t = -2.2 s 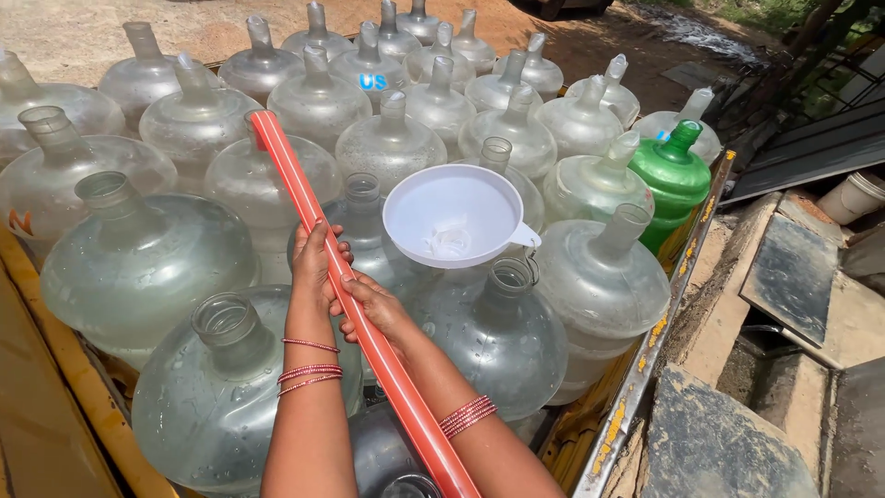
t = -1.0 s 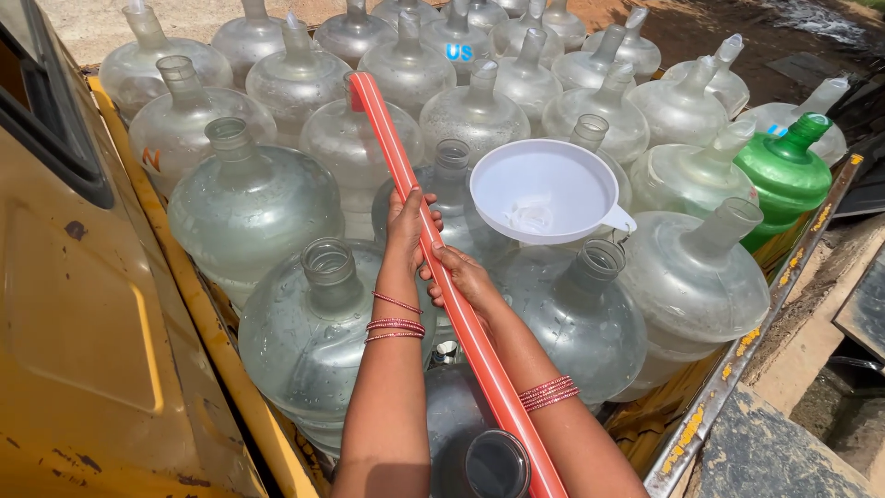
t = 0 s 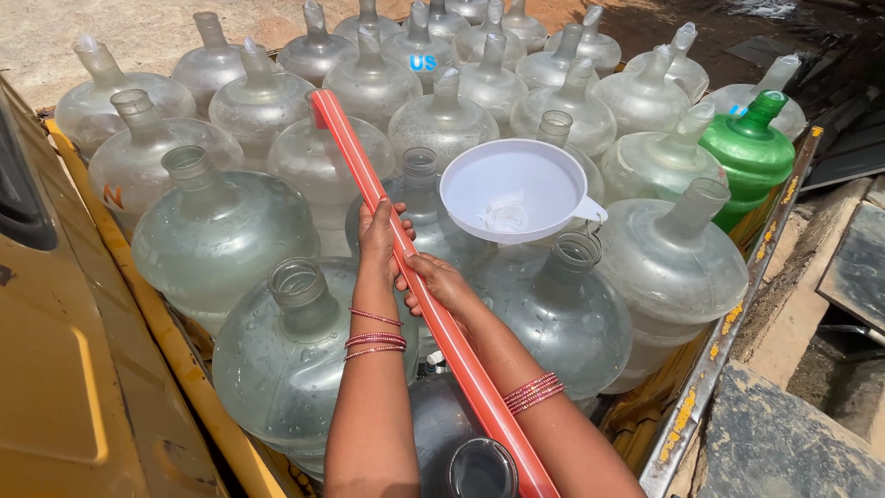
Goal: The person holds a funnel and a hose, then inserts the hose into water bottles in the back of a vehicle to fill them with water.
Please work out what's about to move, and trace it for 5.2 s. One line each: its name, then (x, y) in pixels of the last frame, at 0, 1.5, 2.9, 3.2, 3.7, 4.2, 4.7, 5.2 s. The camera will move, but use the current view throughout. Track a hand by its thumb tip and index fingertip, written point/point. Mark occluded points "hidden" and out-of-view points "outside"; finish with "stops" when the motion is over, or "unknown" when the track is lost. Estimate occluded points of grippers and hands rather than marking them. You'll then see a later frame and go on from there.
orange striped hose: (412, 266) (418, 253) (430, 250) (427, 250) (421, 249) (414, 253) (423, 262) (422, 264)
left hand: (385, 200)/(381, 194) (391, 197)/(390, 193) (409, 191)/(403, 189) (411, 187)/(406, 190) (405, 191)/(399, 191) (392, 195)/(377, 184) (400, 200)/(375, 187) (402, 201)/(381, 188)
right hand: (410, 254)/(397, 267) (420, 251)/(414, 253) (432, 234)/(421, 255) (429, 233)/(419, 251) (425, 237)/(416, 252) (419, 240)/(414, 255) (420, 243)/(416, 261) (422, 243)/(419, 263)

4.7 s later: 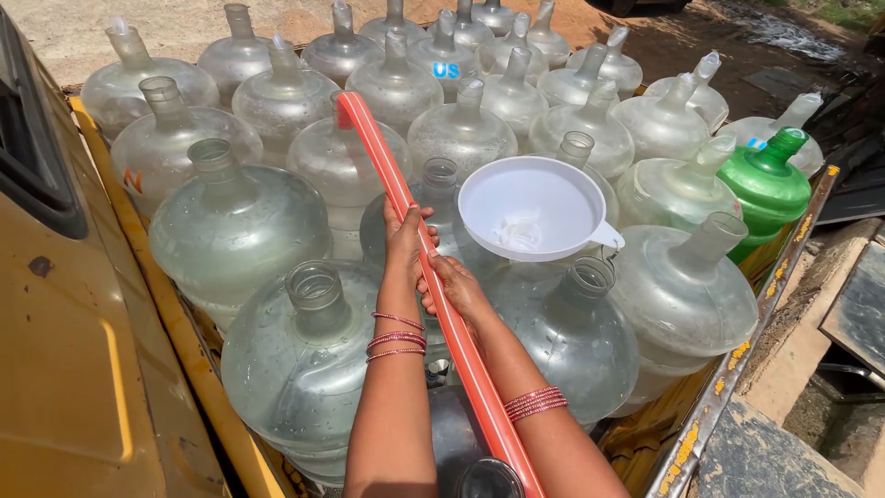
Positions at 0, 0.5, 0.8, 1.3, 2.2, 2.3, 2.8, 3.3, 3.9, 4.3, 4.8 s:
left hand: (415, 206)/(390, 192) (416, 207)/(397, 193) (417, 209)/(399, 194) (417, 207)/(404, 195) (419, 208)/(402, 194) (418, 208)/(401, 195) (418, 208)/(407, 197) (418, 206)/(402, 196) (424, 201)/(411, 199) stops

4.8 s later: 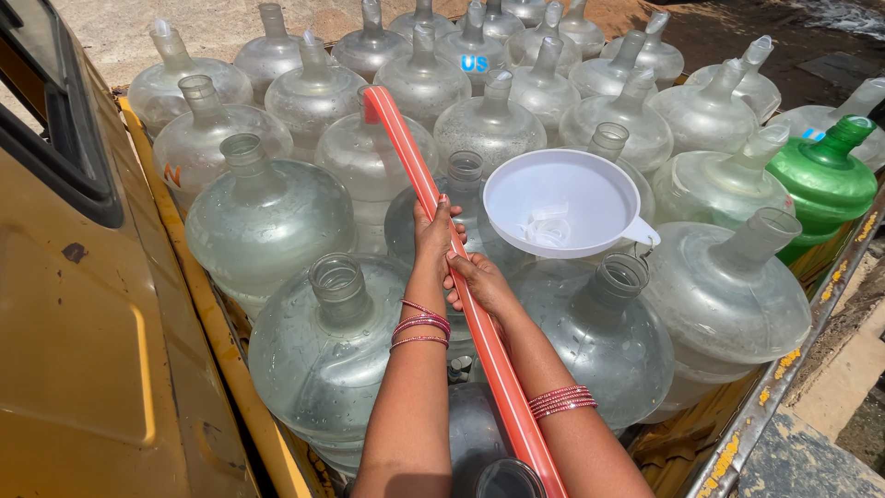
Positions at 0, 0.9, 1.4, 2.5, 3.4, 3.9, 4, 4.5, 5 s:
left hand: (445, 197)/(436, 195) (443, 200)/(432, 197) (443, 199)/(433, 197) (439, 198)/(433, 199) (440, 201)/(433, 200) (443, 199)/(435, 198) (443, 200)/(436, 199) (444, 203)/(432, 196) (448, 220)/(446, 216)

